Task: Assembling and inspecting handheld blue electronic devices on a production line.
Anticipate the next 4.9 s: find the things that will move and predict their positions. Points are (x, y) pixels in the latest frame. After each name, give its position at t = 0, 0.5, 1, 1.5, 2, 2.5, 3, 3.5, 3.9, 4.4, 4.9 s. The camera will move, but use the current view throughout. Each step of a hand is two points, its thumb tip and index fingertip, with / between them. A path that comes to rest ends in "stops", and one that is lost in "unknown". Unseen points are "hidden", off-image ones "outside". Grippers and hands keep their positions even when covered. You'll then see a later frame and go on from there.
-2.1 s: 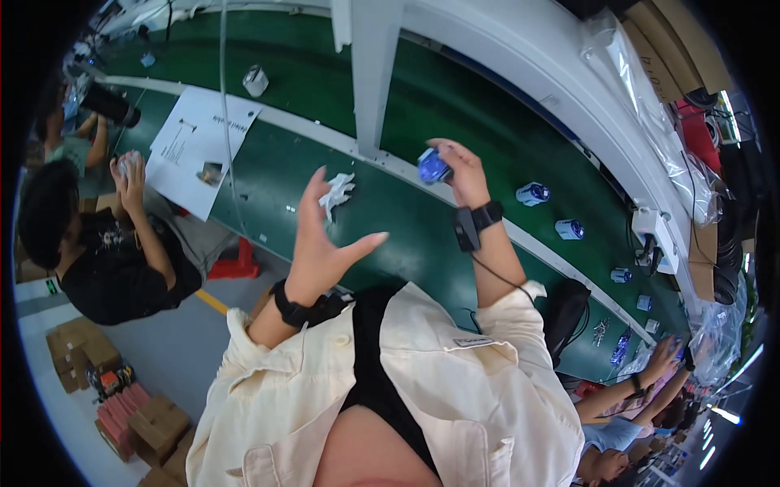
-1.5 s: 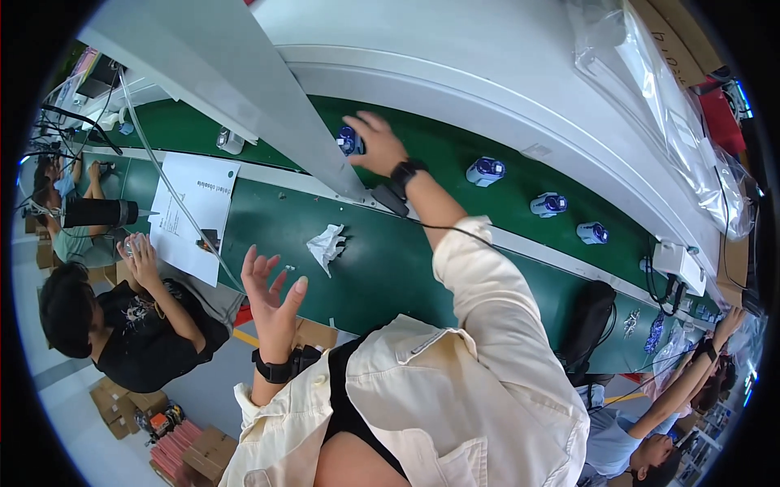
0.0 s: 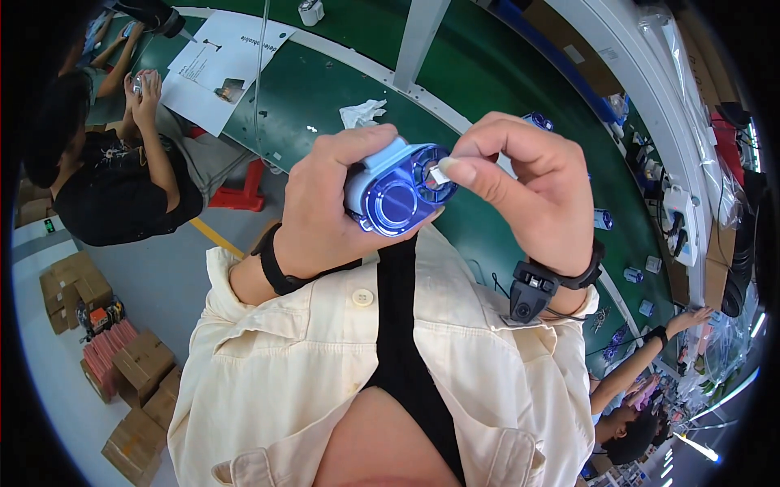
blue handheld device: (397, 187) (394, 174) (399, 167) (394, 156) (394, 162) (385, 165) (396, 187) (393, 218) (399, 209) (467, 117) (524, 127)
left hand: (416, 210)/(381, 135) (414, 184)/(364, 116) (406, 160)/(361, 97) (403, 151)/(361, 101) (433, 189)/(363, 102) (428, 184)/(358, 99) (421, 206)/(362, 125) (410, 208)/(364, 149) (423, 202)/(366, 147) (419, 156)/(398, 102) (341, 118)/(317, 100)
right hand: (452, 176)/(458, 168) (455, 161)/(460, 144) (454, 153)/(460, 135) (446, 158)/(448, 134) (475, 134)/(468, 99) (441, 154)/(430, 125) (455, 169)/(417, 96) (421, 213)/(363, 138) (437, 164)/(383, 131) (497, 107)/(479, 98) (536, 126)/(546, 123)

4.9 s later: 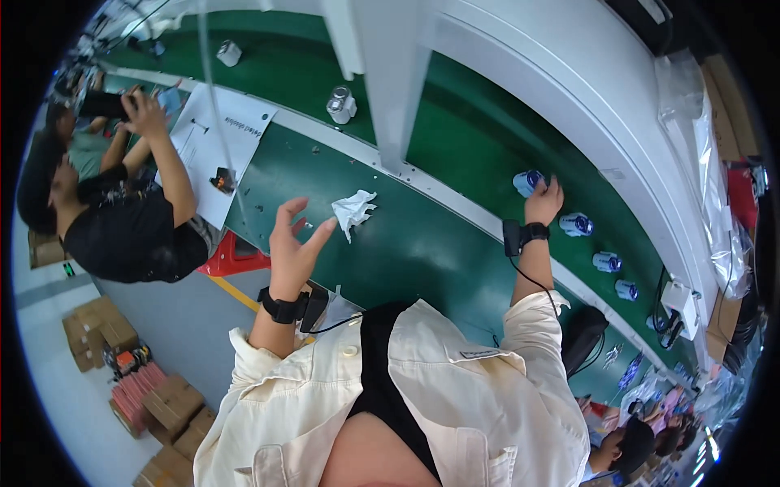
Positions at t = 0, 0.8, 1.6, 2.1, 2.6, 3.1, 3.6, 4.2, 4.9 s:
blue handheld device: (528, 184) (550, 192) stops
left hand: (331, 223)/(306, 201) (351, 237)/(322, 216) (370, 215)/(342, 193) (371, 239)/(344, 211) (367, 242)/(342, 216) (365, 243)/(342, 218) (365, 248)/(343, 223) (347, 245)/(329, 222) unknown
right hand: (541, 179)/(551, 173) (418, 222)/(428, 194) (441, 240)/(451, 212) (476, 287)/(494, 264) unknown

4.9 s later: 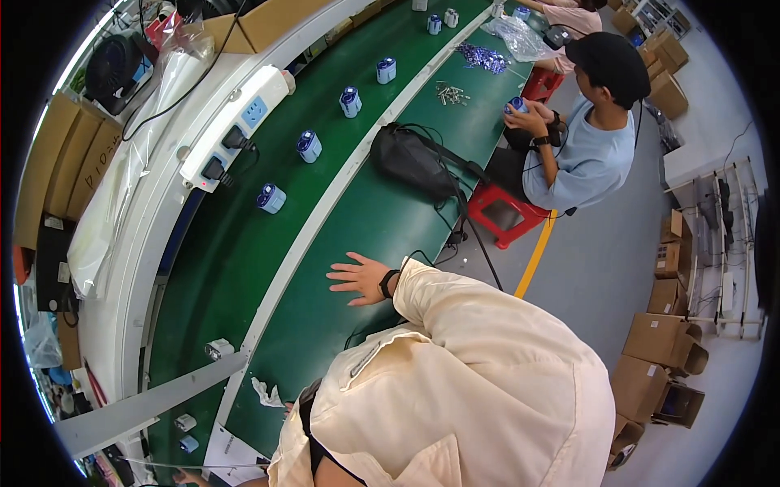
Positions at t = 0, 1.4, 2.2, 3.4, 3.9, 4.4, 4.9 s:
right hand: (351, 303)/(331, 288) (354, 300)/(333, 288) (359, 295)/(338, 281) (270, 365)/(271, 362) (309, 343)/(321, 343) (412, 264)/(428, 255) (423, 176)/(432, 151)

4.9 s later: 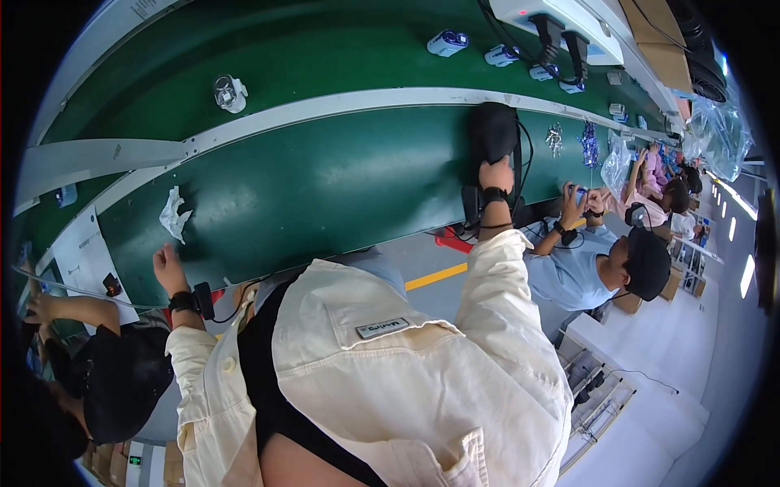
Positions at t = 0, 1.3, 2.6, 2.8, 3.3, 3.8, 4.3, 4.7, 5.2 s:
blue handheld device: (66, 195) (78, 178) (96, 244) (119, 277) (233, 343) (240, 388) (231, 389) (218, 399) (236, 440)
black bag with strap: (494, 136) (442, 141) stops
left hand: (166, 244)/(168, 250) (87, 168)/(76, 188) (112, 221)/(100, 223) (169, 246)/(106, 224) (293, 314)/(219, 216) (307, 349)/(241, 278) (293, 332)/(209, 298) (271, 324)/(180, 320) (257, 329)/(192, 354)
right hand: (484, 164)/(507, 157) (355, 158)/(355, 165) (324, 146)/(325, 144) (244, 177)/(224, 142) (279, 304)/(216, 229) (290, 349)/(249, 355) (273, 365)/(259, 372) (275, 373)/(249, 363) (278, 424)/(184, 316)

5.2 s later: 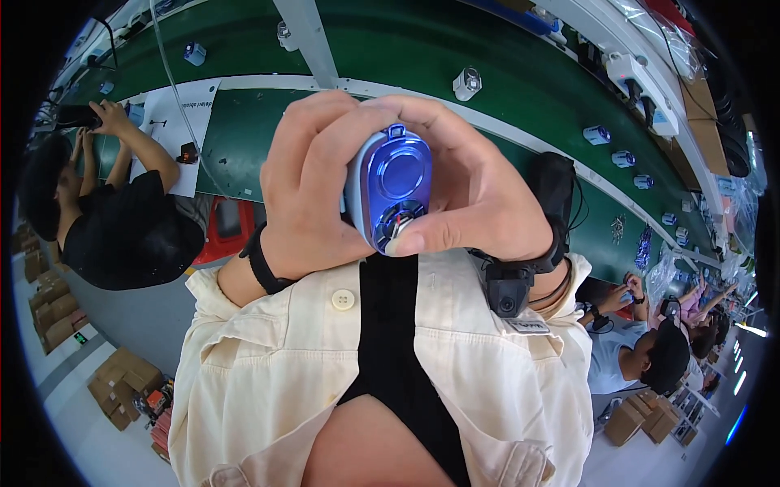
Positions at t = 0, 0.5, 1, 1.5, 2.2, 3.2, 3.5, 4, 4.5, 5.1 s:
blue handheld device: (390, 189) (403, 189) (392, 175) (387, 161) (373, 141) (359, 129) (363, 133) (375, 102) (439, 68) (452, 73)
left hand: (412, 179)/(394, 111) (413, 203)/(422, 131) (408, 201)/(414, 112) (398, 200)/(403, 109) (391, 186)/(386, 95) (388, 163)/(373, 81) (390, 159)/(377, 84) (392, 145)/(370, 71) (303, 149)/(271, 127) (299, 128)/(278, 110)
right hand: (397, 255)/(379, 107) (400, 246)/(392, 109) (388, 215)/(393, 101) (379, 186)/(388, 100) (376, 156)/(378, 91) (358, 157)/(369, 65) (357, 166)/(366, 65) (373, 103)/(376, 78) (441, 60)/(455, 67) (464, 72)/(469, 80)

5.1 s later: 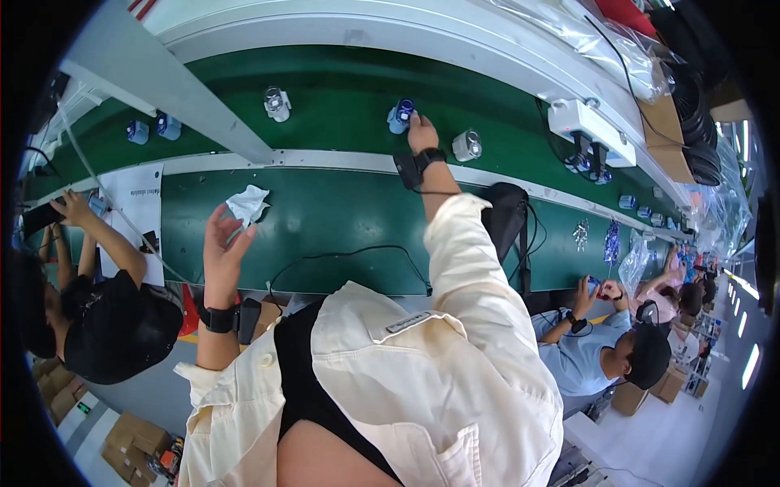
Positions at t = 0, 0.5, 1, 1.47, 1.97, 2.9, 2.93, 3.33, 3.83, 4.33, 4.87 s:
blue handheld device: (401, 116) (436, 122) stops
blue handheld device: (168, 125) (168, 125) (168, 125) (169, 125) (153, 162) (251, 398) (248, 398) (210, 395) (235, 384) (228, 388) (247, 401)
left hand: (251, 230)/(227, 207) (197, 183)/(214, 190) (217, 157)/(202, 166) (203, 119)/(186, 124) (184, 171)/(176, 149) (322, 294)/(295, 234) (322, 296)/(290, 238) (300, 294)/(233, 267) (302, 351)/(279, 265) (259, 274)/(276, 224) (258, 299)/(307, 277)
right hand: (413, 114)/(420, 118) (388, 208)/(390, 232) (388, 213)/(392, 237) (389, 220)/(393, 245) (379, 216)/(380, 236) (353, 262)/(344, 221) (351, 275)/(346, 229) (307, 327)/(290, 316) (314, 354)/(275, 307) (290, 301)/(295, 248) (300, 328)/(289, 309)

